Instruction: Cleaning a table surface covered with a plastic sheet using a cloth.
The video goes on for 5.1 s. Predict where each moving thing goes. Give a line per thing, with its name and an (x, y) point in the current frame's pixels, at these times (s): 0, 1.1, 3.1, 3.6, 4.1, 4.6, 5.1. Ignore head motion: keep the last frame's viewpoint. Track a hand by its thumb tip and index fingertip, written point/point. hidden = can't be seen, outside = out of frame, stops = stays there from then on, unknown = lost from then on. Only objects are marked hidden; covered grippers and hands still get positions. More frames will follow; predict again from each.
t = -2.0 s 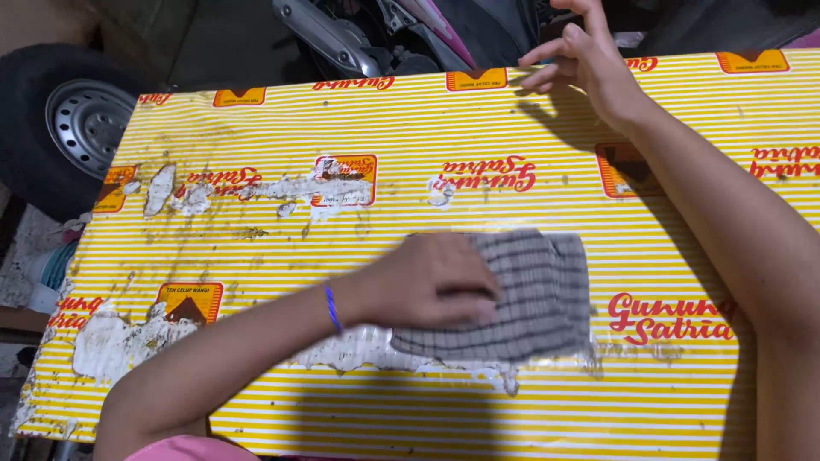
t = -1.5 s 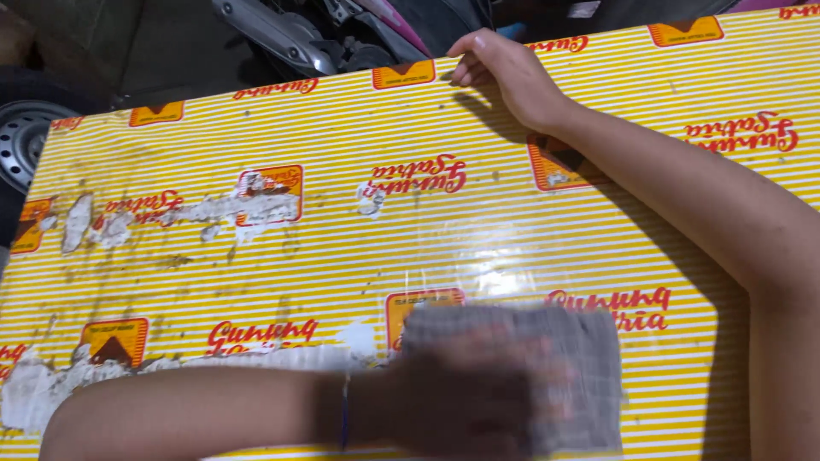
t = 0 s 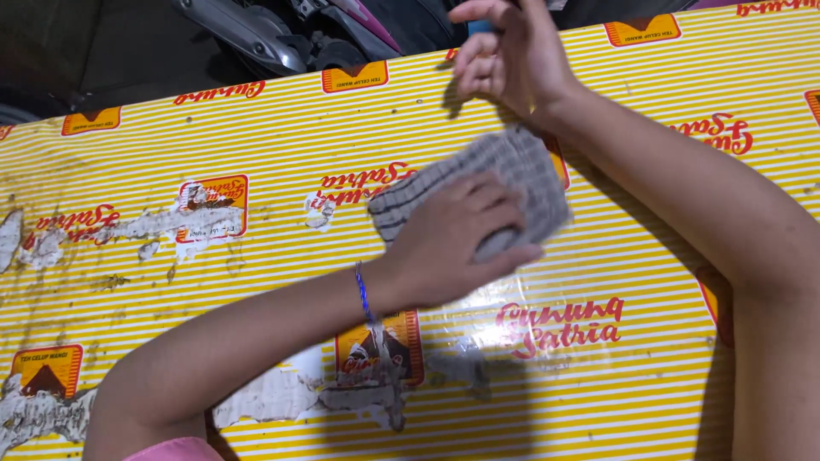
gray checkered cloth: (471, 199) (471, 239) (584, 121) (601, 260) (638, 297) (494, 171) (564, 417)
left hand: (527, 242)/(515, 198) (476, 182)/(492, 137) (644, 131)/(644, 108) (624, 310)/(681, 268) (664, 312)/(691, 262) (513, 203)/(549, 157) (569, 436)/(608, 420)
right hand: outside/(457, 20) outside/(514, 30) unknown

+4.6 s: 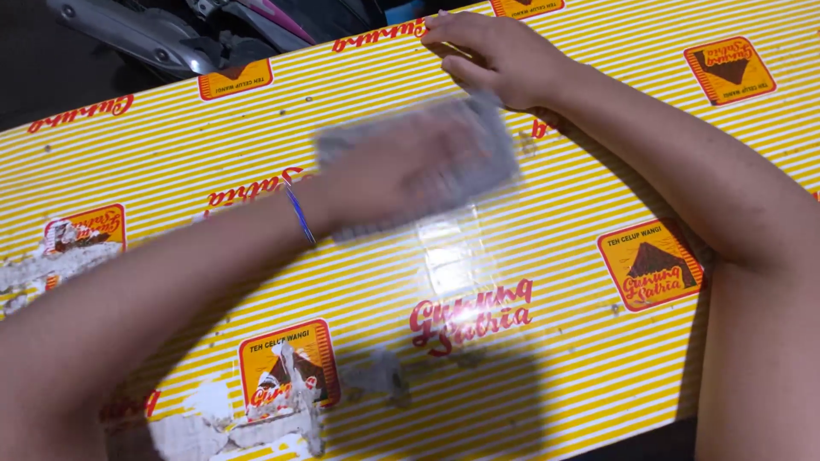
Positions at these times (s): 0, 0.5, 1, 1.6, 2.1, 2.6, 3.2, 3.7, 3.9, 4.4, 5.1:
gray checkered cloth: (418, 164) (521, 402) (289, 133) (431, 402) (179, 164) (342, 341) (352, 350) (137, 170) (181, 193) (277, 252) (333, 319)
left hand: (442, 194)/(471, 142) (524, 425)/(558, 403) (333, 150)/(340, 98) (421, 449)/(475, 409) (239, 163)/(219, 112) (352, 367)/(372, 304) (342, 353)/(355, 303) (200, 159)/(171, 117) (238, 194)/(218, 147) (305, 296)/(324, 237) (326, 376)/(361, 311)
right hand: (444, 68)/(432, 41) (356, 58)/(366, 50) (361, 42)/(351, 51) (342, 69)/(340, 52) (323, 88)/(322, 77) (334, 95)/(326, 75) (319, 93)/(315, 80) (324, 97)/(319, 79) (321, 97)/(317, 79) (309, 173)/(265, 126) (305, 175)/(268, 134)

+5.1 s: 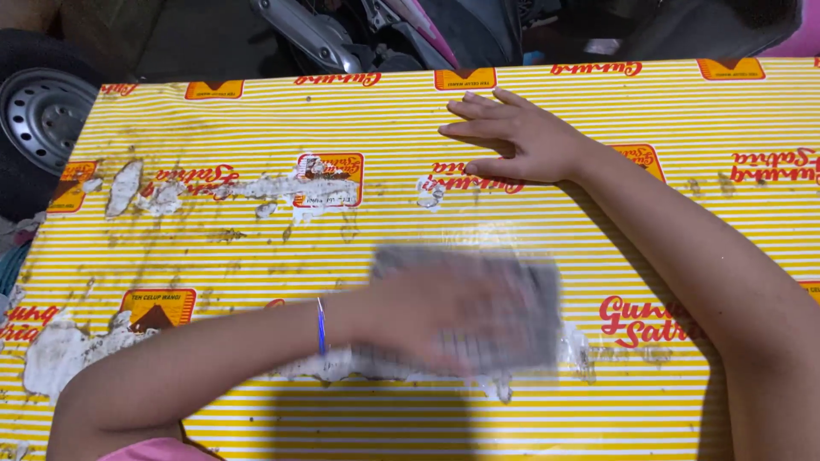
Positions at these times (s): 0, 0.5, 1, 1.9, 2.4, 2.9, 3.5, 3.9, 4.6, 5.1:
gray checkered cloth: (464, 311) (369, 188) (376, 175) (408, 199) (346, 157) (385, 197) (424, 362) (507, 110) (425, 181) (330, 297)
left hand: (462, 362)/(506, 311) (416, 214)/(415, 161) (415, 207)/(421, 149) (440, 238)/(457, 185) (385, 161)/(385, 123) (370, 121)/(387, 103) (344, 114)/(336, 92) (348, 119)/(336, 91) (339, 128)/(334, 100) (223, 150)/(209, 108)
right hand: (469, 174)/(442, 129) (467, 169)/(441, 127) (470, 168)/(447, 130) (473, 163)/(447, 130) (466, 168)/(443, 131) (436, 226)/(408, 196) (416, 415)/(364, 381) (466, 112)/(473, 80) (404, 216)/(392, 179) (343, 349)/(271, 304)

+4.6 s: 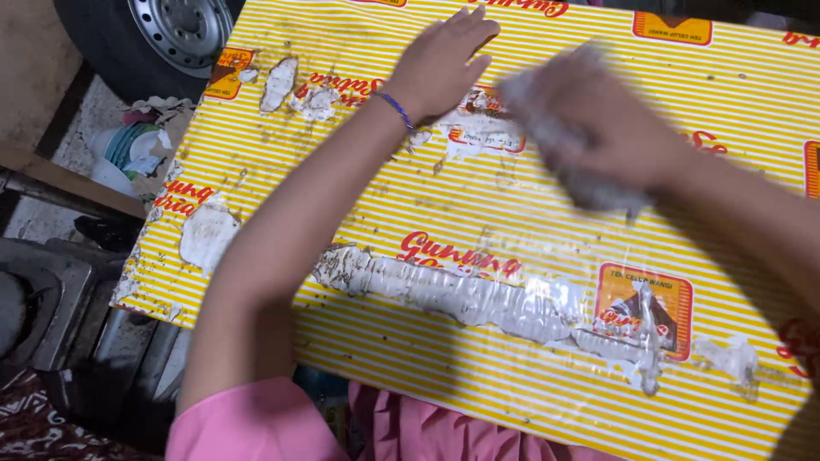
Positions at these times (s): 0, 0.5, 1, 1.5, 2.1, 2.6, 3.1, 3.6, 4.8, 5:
gray checkered cloth: (579, 128) (456, 226) (546, 77) (317, 130) (489, 79) (478, 353) (660, 115) (607, 181) (588, 232) (570, 301)
left hand: (484, 59)/(486, 27) (368, 61)/(364, 14) (321, 10)/outside outside (349, 19)/(339, 1) (466, 48)/(409, 7) (471, 67)/(430, 16) (468, 63)/(435, 15) (503, 122)/(494, 66) (504, 120)/(494, 65)
right hand: (546, 162)/(536, 122) (458, 278)/(399, 219) (502, 98)/(497, 31) (285, 162)/(267, 99) (460, 127)/(435, 77) (476, 409)/(410, 378) (613, 145)/(612, 80) (582, 223)/(551, 167) (556, 281)/(521, 219) (553, 352)/(496, 310)

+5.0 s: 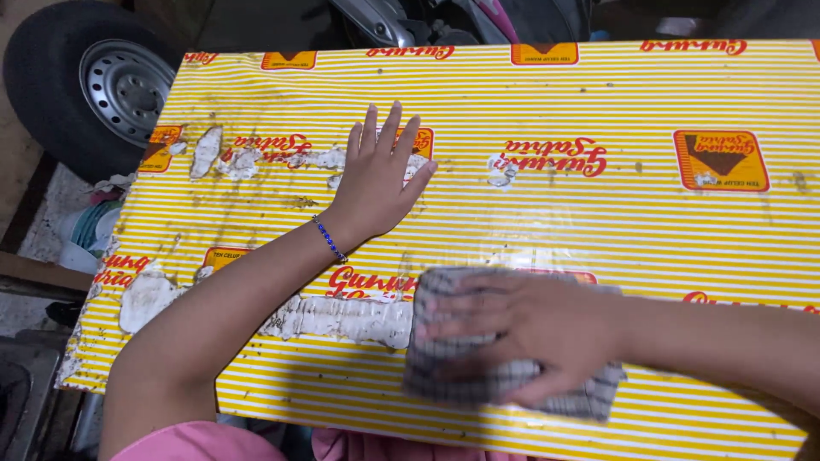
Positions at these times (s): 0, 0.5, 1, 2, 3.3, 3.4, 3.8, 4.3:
gray checkered cloth: (512, 342) (537, 212) (557, 173) (535, 237) (593, 133) (590, 138) (515, 329) (544, 203)
right hand: (504, 398)/(443, 362) (510, 262)/(489, 192) (527, 206)/(508, 146) (513, 295)/(472, 254) (552, 154)/(547, 93) (553, 161)/(547, 100) (504, 385)/(454, 360) (506, 250)/(480, 200)

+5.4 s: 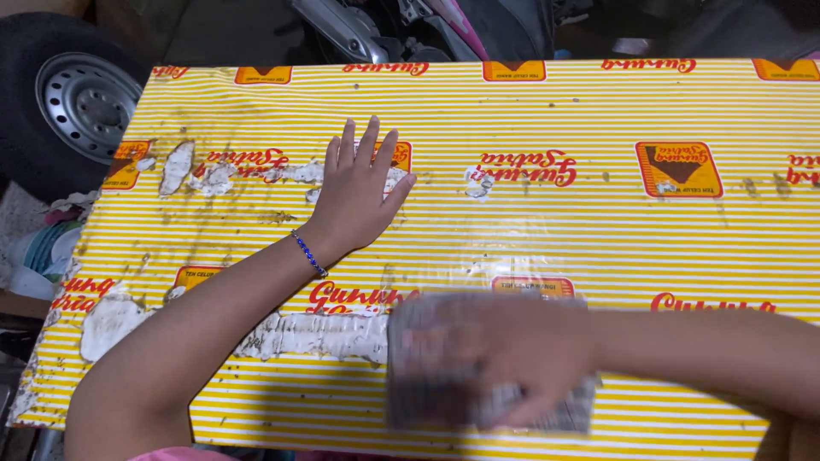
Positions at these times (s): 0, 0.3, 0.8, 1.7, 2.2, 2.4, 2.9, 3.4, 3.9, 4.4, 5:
gray checkered cloth: (491, 362) (566, 134) (492, 338) (498, 264) (491, 323) (498, 290) (449, 142) (239, 161) (271, 299) (278, 301) (395, 114)
left hand: (411, 180)/(392, 132) (415, 179)/(395, 131) (412, 177)/(393, 129) (414, 174)/(393, 128) (414, 174)/(392, 124) (414, 171)/(395, 121) (247, 100)/(244, 78) (169, 69)/(194, 94) (217, 97)/(207, 57) (271, 93)/(238, 66) (326, 102)/(296, 81)
right hand: (496, 427)/(444, 399) (529, 151)/(519, 108) (501, 396)/(430, 367) (493, 311)/(442, 273) (486, 358)/(432, 326) (495, 342)/(443, 298) (406, 164)/(391, 103) (204, 202)/(178, 138) (287, 332)/(210, 324) (297, 355)/(225, 298) (364, 150)/(347, 104)

